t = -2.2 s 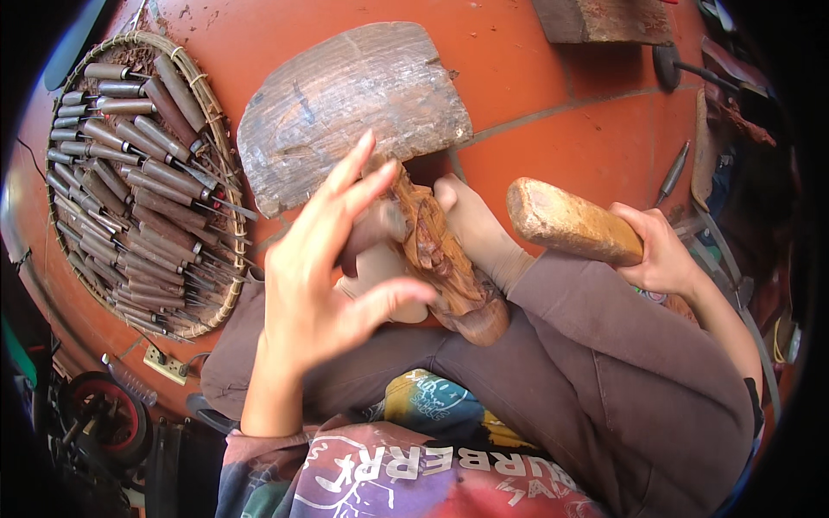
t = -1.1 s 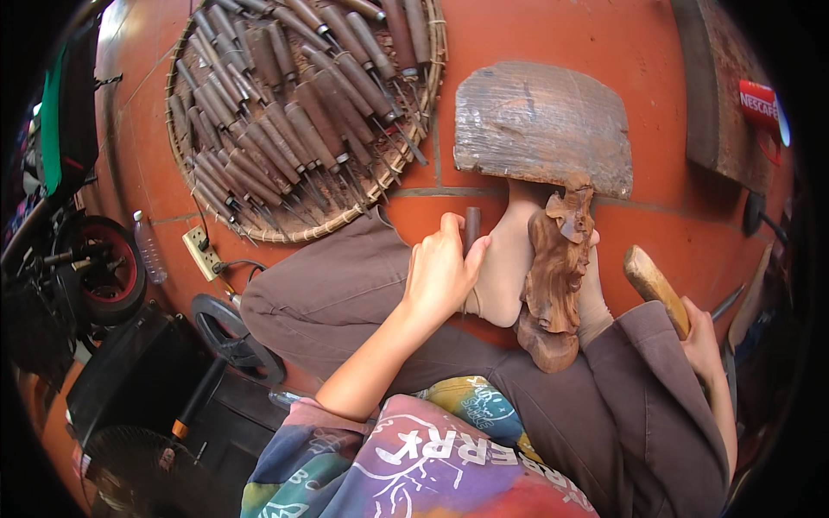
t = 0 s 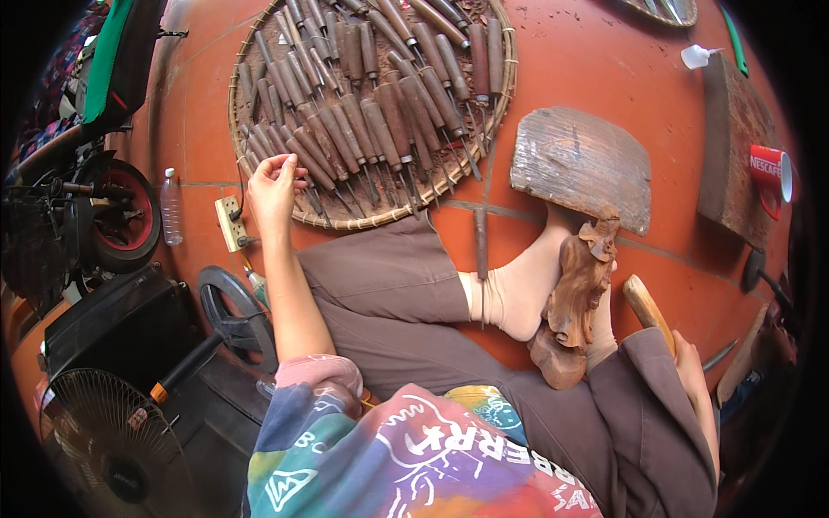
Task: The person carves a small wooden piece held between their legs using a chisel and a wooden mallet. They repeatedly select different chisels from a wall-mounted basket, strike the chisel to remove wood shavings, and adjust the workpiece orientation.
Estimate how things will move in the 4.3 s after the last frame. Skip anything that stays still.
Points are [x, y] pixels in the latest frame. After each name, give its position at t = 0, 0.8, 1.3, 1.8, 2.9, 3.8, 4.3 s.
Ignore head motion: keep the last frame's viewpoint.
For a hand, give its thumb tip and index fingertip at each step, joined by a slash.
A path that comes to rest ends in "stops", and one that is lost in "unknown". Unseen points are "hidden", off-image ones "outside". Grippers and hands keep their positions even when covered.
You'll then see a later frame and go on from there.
flat wooden mallet: [649, 315] [654, 322] [649, 326] [678, 341] [672, 343] [772, 347] [762, 341]
wood-handled chisel: hidden hidden hidden hidden [651, 367] [696, 297] [676, 339]
left hand: [294, 155]/[294, 157] [304, 141]/[306, 138] [352, 49]/[342, 42] [578, 73]/[542, 38] [656, 423]/[648, 380] [729, 319]/[704, 308] [706, 351]/[695, 323]
right hand: [653, 359]/[659, 343] [660, 367]/[671, 357] [663, 374]/[670, 359] [673, 387]/[675, 365] [664, 390]/[671, 367] [720, 368]/[737, 348] [713, 372]/[733, 351]

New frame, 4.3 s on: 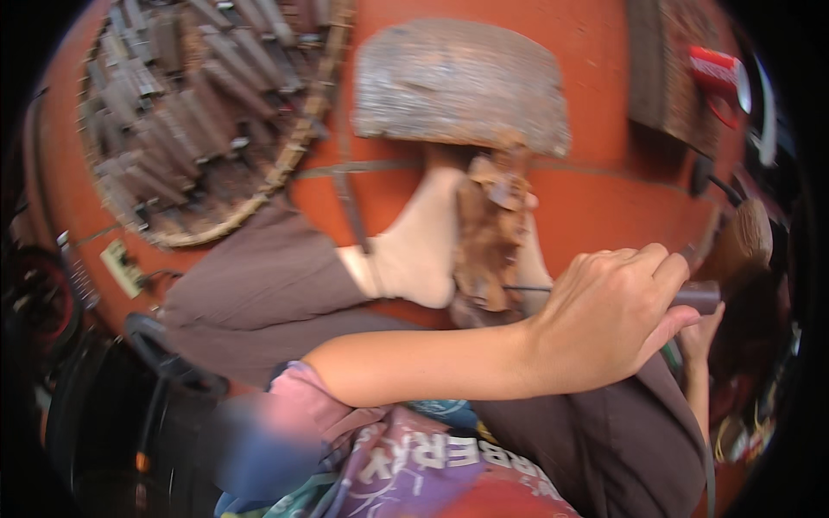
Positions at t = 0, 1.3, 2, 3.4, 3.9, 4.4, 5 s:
flat wooden mallet: [732, 259] [663, 389] [677, 375] [674, 382] [713, 388] [702, 403] [691, 404]
wood-handled chisel: [358, 231] [550, 368] [563, 376] [592, 373] [598, 358] [588, 359] [547, 376]
left hand: [677, 308]/[659, 273] [531, 378]/[545, 352] [583, 451]/[615, 408] [605, 442]/[608, 368] [617, 430]/[611, 361] [602, 435]/[618, 362] [568, 468]/[586, 397]
right hand: [678, 293]/[697, 269] [650, 333]/[671, 327] [655, 328]/[677, 332] [652, 323]/[672, 320] [692, 320]/[711, 329] [699, 319]/[710, 330] [686, 316]/[702, 328]

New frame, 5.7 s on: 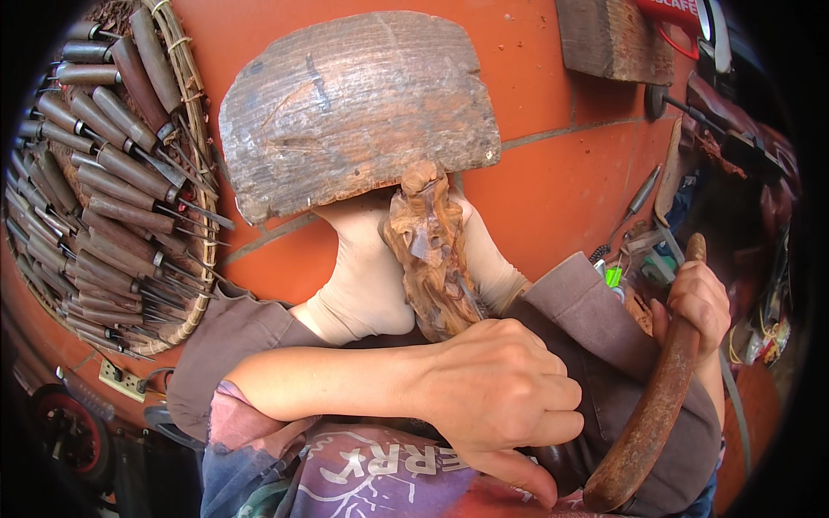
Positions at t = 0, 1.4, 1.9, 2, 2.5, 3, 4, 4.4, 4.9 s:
flat wooden mallet: [665, 382] [674, 384] [702, 379] [707, 383] [698, 370] [675, 383] [663, 389] [666, 395] [659, 400]
wood-handled chisel: [521, 401] [533, 401] [543, 377] [545, 378] [543, 402] [535, 404] [520, 396] [519, 398] [506, 405]
left hand: [534, 492]/[525, 420] [543, 507]/[530, 420] [596, 489]/[558, 399] [595, 488]/[557, 400] [554, 492]/[534, 404] [553, 480]/[527, 398] [535, 477]/[530, 410] [525, 486]/[521, 414] [510, 491]/[497, 407]
right hand: [652, 294]/[672, 303] [654, 297]/[679, 303] [669, 293]/[691, 302] [676, 297]/[697, 307] [690, 292]/[705, 311] [693, 290]/[706, 316] [665, 299]/[681, 316] [654, 318]/[684, 323] [665, 316]/[690, 350]

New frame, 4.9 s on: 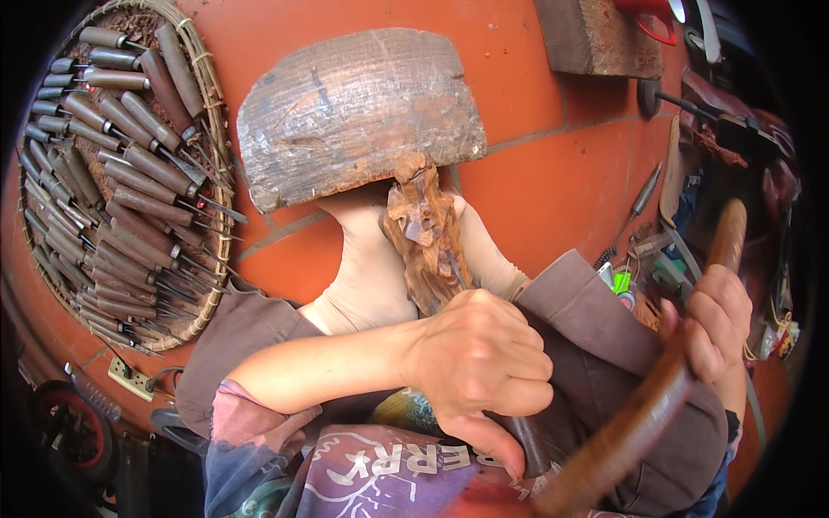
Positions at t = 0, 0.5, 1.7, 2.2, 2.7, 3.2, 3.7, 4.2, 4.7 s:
flat wooden mallet: [665, 382] [660, 377] [666, 377] [665, 379] [667, 380] [675, 378] [685, 374] [688, 360] [715, 283]
wood-handled chisel: [503, 386] [500, 376] [517, 383] [522, 384] [523, 384] [523, 383] [516, 377] [541, 387] [598, 272]
left hand: [508, 479]/[494, 388] [507, 459]/[493, 380] [528, 459]/[526, 393] [533, 461]/[524, 389] [529, 467]/[522, 390] [527, 470]/[517, 384] [529, 467]/[515, 378] [582, 456]/[576, 401] [652, 296]/[651, 248]
right hand: [664, 295]/[692, 325] [677, 296]/[687, 333] [660, 300]/[685, 316] [658, 301]/[684, 314] [655, 302]/[682, 315] [667, 302]/[693, 318] [671, 297]/[695, 318] [652, 284]/[672, 287] [629, 278]/[640, 253]

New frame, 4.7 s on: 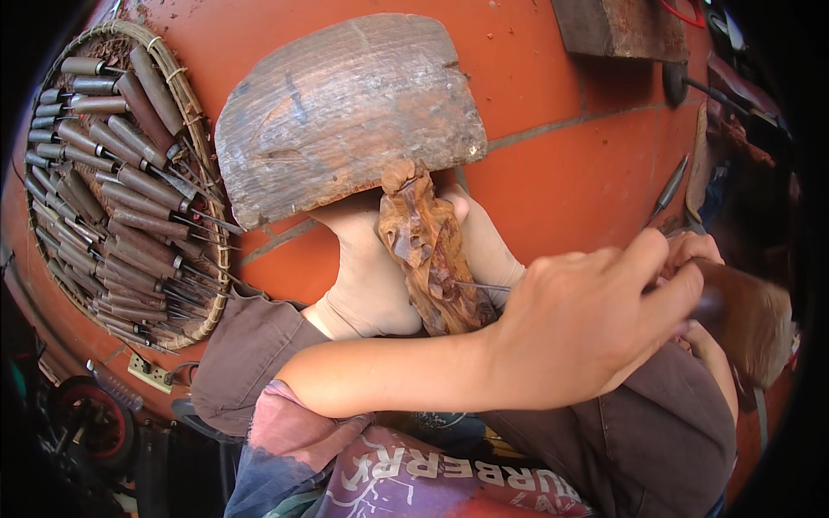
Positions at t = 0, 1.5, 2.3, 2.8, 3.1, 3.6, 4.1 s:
flat wooden mallet: [738, 311] [724, 237] [756, 186] [712, 278] [660, 358] [653, 361] [724, 374]
wood-handled chisel: [609, 298] [591, 189] [609, 189] [566, 411] [520, 423] [519, 416] [538, 424]
left hand: [667, 331]/[673, 277] [661, 177]/[622, 146] [669, 204]/[636, 131] [589, 458]/[640, 423] [557, 497]/[567, 457] [551, 503]/[549, 439] [559, 509]/[551, 416]
right hand: [647, 293]/[662, 266] [676, 276]/[692, 216] [703, 282]/[710, 218] [678, 317]/[681, 263] [667, 338]/[666, 284] [666, 332]/[668, 283] [680, 309]/[706, 283]

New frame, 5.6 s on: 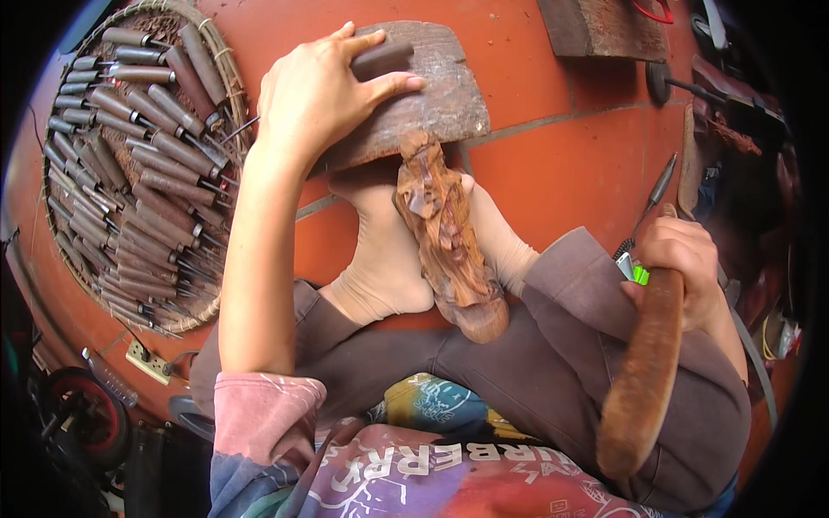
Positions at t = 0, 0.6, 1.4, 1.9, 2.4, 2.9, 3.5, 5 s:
flat wooden mallet: [648, 356] [668, 351] [657, 374] [664, 359] [675, 387] [728, 266] [720, 249] [669, 167]
wood-handled chisel: [347, 75] [515, 241] [476, 376] [461, 369] [468, 373] [583, 256] [577, 205] [584, 190]
left hand: [429, 89]/[385, 39] [520, 262]/[516, 210] [525, 453]/[469, 391] [508, 428]/[462, 379] [514, 470]/[471, 417] [638, 288]/[633, 239] [642, 219]/[624, 181] [640, 197]/[631, 139]
right hand: [624, 285]/[648, 262] [640, 302]/[668, 283] [625, 323]/[666, 300] [632, 312]/[673, 294] [653, 288]/[687, 292] [635, 267]/[664, 223] [649, 256]/[665, 198] [648, 231]/[642, 206]

